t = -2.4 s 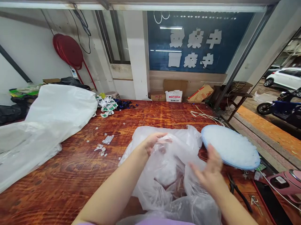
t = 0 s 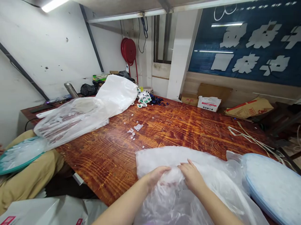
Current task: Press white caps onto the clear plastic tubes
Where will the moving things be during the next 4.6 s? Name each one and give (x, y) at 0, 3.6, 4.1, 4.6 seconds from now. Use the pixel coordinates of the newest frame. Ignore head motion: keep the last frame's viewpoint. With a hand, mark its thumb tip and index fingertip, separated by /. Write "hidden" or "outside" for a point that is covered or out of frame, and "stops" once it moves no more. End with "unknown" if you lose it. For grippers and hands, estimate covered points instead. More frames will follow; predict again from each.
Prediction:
translucent plastic bag of clear tubes: (188, 191) (187, 184) (188, 169) (201, 144)
left hand: (170, 169)/(174, 175) (164, 143)/(164, 141) (182, 130)/(184, 131) (186, 103)/(184, 105)
right hand: (183, 176)/(175, 172) (218, 184)/(215, 174) (216, 143)/(214, 148) (249, 106)/(247, 103)

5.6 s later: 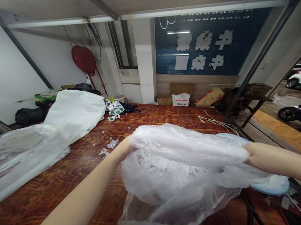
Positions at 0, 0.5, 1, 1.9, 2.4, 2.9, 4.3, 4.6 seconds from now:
translucent plastic bag of clear tubes: (181, 172) (171, 186) (175, 190) (175, 176) (176, 159) (182, 141) (178, 160) hidden
left hand: (144, 143)/(145, 139) (149, 163)/(154, 163) (160, 151)/(163, 153) (151, 147)/(150, 141) (153, 116)/(154, 116) (157, 106)/(158, 104) (159, 130)/(160, 131) unknown
right hand: (240, 151)/(236, 143) (167, 146)/(163, 142) (166, 149)/(167, 152) (164, 131)/(161, 135) (187, 120)/(188, 121) unknown

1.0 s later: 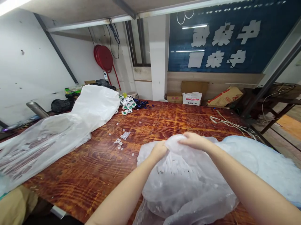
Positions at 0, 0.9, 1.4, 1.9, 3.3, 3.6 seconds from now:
translucent plastic bag of clear tubes: (183, 181) (183, 170) (184, 155) (192, 138) (187, 156) hidden
left hand: (170, 144)/(173, 147) (161, 140)/(160, 135) (165, 111)/(165, 112) (170, 102)/(171, 100) (170, 125)/(171, 126) unknown
right hand: (177, 143)/(177, 146) (175, 126)/(172, 130) (198, 118)/(200, 119) unknown

